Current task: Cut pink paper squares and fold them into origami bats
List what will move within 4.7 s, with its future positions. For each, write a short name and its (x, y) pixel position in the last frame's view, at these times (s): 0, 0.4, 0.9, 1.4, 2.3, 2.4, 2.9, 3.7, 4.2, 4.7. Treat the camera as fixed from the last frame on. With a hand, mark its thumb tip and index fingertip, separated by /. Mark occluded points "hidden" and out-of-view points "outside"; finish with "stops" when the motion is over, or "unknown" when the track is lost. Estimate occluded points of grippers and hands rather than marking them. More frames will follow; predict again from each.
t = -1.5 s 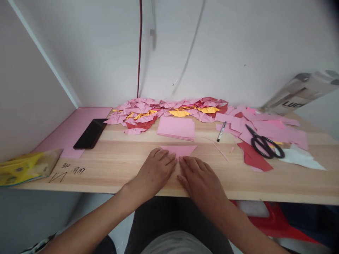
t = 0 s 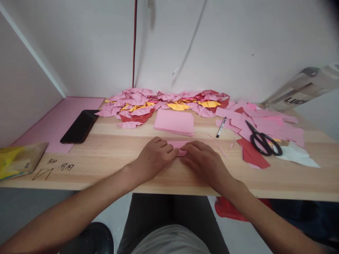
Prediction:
left hand: (173, 153)/(175, 153) (176, 150)/(176, 153) (173, 146)/(169, 150) (171, 149)/(172, 149) (176, 164)/(181, 154) (174, 162)/(181, 154) (179, 164)/(181, 153) (172, 169)/(171, 153) (181, 178)/(177, 149) (179, 172)/(180, 151)
right hand: (185, 157)/(181, 151) (184, 150)/(183, 154) (183, 145)/(187, 152) (185, 145)/(186, 152) (184, 143)/(184, 150) (183, 143)/(185, 150) (187, 149)/(184, 148) (175, 167)/(174, 149) (178, 167)/(176, 149) (180, 171)/(182, 149)

